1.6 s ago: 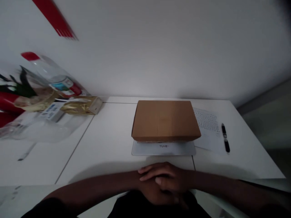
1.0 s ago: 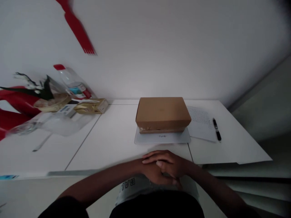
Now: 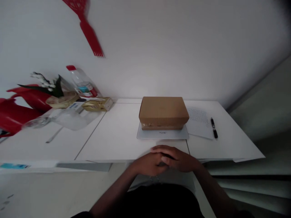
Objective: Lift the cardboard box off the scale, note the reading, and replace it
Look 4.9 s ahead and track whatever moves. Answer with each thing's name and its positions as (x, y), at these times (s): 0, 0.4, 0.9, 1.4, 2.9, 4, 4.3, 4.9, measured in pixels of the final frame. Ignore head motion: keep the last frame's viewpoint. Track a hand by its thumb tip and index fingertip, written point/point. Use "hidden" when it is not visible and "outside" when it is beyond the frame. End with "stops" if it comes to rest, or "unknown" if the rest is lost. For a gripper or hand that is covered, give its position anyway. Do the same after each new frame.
brown cardboard box: (163, 112) (163, 112) (164, 112) (159, 109) (116, 122) (103, 126) stops
left hand: (168, 168)/(174, 166) (131, 118)/(134, 109) (143, 111)/(147, 108) (137, 107)/(141, 103) (73, 135)/(80, 126) (119, 126)/(122, 113) (175, 136)/(186, 130) (207, 143)/(211, 137)
right hand: (161, 159)/(150, 152) (195, 122)/(192, 110) (186, 112)/(180, 110) (182, 109)/(176, 107) (126, 116)/(126, 112) (152, 105)/(145, 112) (174, 114)/(173, 123) (212, 121)/(216, 122)

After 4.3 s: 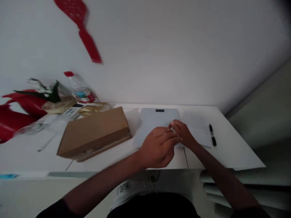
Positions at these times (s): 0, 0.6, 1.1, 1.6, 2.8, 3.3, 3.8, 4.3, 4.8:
black pen: (212, 135) (213, 135) (214, 135) (213, 119) (198, 123) (197, 122) stops
left hand: (171, 147)/(182, 141) (205, 151)/(209, 144) (204, 155)/(207, 144) (206, 157)/(209, 145) (207, 155)/(205, 148) stops
right hand: (172, 122)/(170, 130) (211, 127)/(214, 129) (212, 129)/(209, 127) (201, 110)/(201, 115) (185, 121)/(188, 125) stops

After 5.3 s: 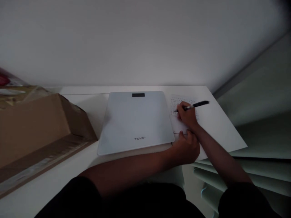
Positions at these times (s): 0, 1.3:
left hand: (197, 147)/(195, 137) outside
right hand: (178, 104)/(180, 111) (191, 106)/(190, 99)

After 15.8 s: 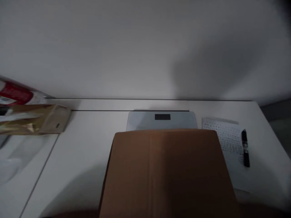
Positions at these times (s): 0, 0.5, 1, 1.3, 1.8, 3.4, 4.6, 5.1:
brown cardboard box: (167, 179) (167, 179) (167, 179) (167, 179) (167, 179) (153, 191) outside (37, 200)

